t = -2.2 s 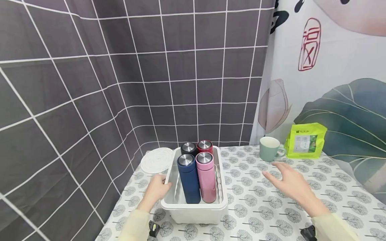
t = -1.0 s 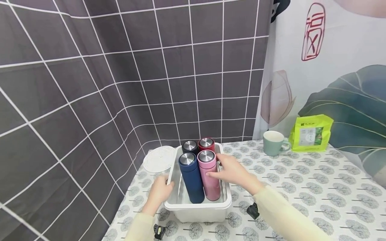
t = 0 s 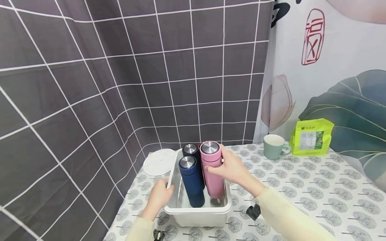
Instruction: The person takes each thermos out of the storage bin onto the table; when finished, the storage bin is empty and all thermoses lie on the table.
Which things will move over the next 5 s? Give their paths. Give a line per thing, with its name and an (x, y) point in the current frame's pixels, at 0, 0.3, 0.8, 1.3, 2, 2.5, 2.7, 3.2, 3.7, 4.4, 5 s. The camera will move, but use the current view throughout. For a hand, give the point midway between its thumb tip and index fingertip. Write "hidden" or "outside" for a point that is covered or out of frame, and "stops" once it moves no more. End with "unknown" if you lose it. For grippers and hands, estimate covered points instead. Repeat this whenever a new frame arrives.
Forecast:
pink thermos: (213, 171) (215, 158) (231, 139) (243, 141) (246, 156) stops
right hand: (211, 158) (215, 144) (232, 124) (245, 126) (247, 144) (248, 148) (247, 149) (249, 150) (250, 146) (251, 138) (238, 139)

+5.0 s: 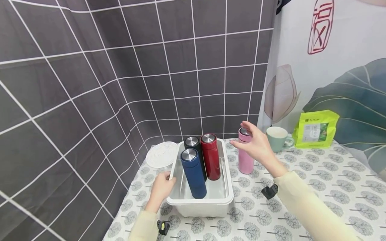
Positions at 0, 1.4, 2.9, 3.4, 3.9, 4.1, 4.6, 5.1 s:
red thermos: (211, 157) (211, 159) (214, 146) (217, 140) (227, 141) (234, 141) (248, 148) (262, 155)
right hand: (240, 132) (214, 151) (217, 138) (220, 130) (231, 129) (239, 129) (252, 135) (266, 142)

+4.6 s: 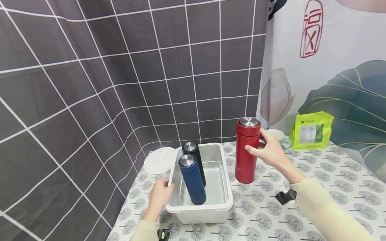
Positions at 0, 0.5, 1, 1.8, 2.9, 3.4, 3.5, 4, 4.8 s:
red thermos: (247, 151) (260, 158) (267, 155) stops
right hand: (250, 138) (264, 145) (272, 143) (275, 144) (278, 146) (285, 143) (286, 142) (280, 143) (241, 159)

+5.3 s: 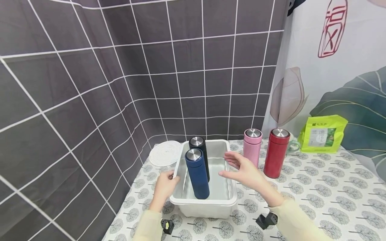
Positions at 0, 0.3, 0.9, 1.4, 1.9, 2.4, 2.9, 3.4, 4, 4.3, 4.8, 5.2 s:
blue thermos: (198, 175) (198, 175) (197, 174) (198, 175) (199, 176) (201, 175) (207, 166) (219, 151) (244, 143) (260, 141) (273, 146) (282, 155)
right hand: (225, 164) (213, 167) (204, 165) (200, 169) (199, 171) (201, 168) (207, 158) (222, 143) (249, 132) (266, 128) (280, 131) (290, 140)

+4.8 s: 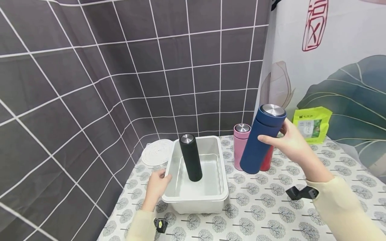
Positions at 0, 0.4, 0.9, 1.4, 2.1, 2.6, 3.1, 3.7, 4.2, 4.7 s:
blue thermos: (261, 140) (270, 149) (283, 151) (290, 149) (290, 147) (288, 146) stops
right hand: (267, 126) (278, 134) (291, 138) (297, 136) (299, 136) (297, 135) (298, 139) (304, 144) (293, 146) (271, 149)

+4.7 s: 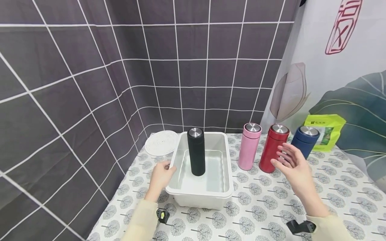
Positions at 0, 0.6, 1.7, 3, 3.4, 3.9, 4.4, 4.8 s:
black thermos: (197, 153) (197, 153) (197, 153) (197, 154) (197, 154) (198, 152) (195, 145) (199, 136)
right hand: (281, 153) (249, 147) (213, 138) (200, 142) (196, 147) (198, 144) (194, 137) (199, 128)

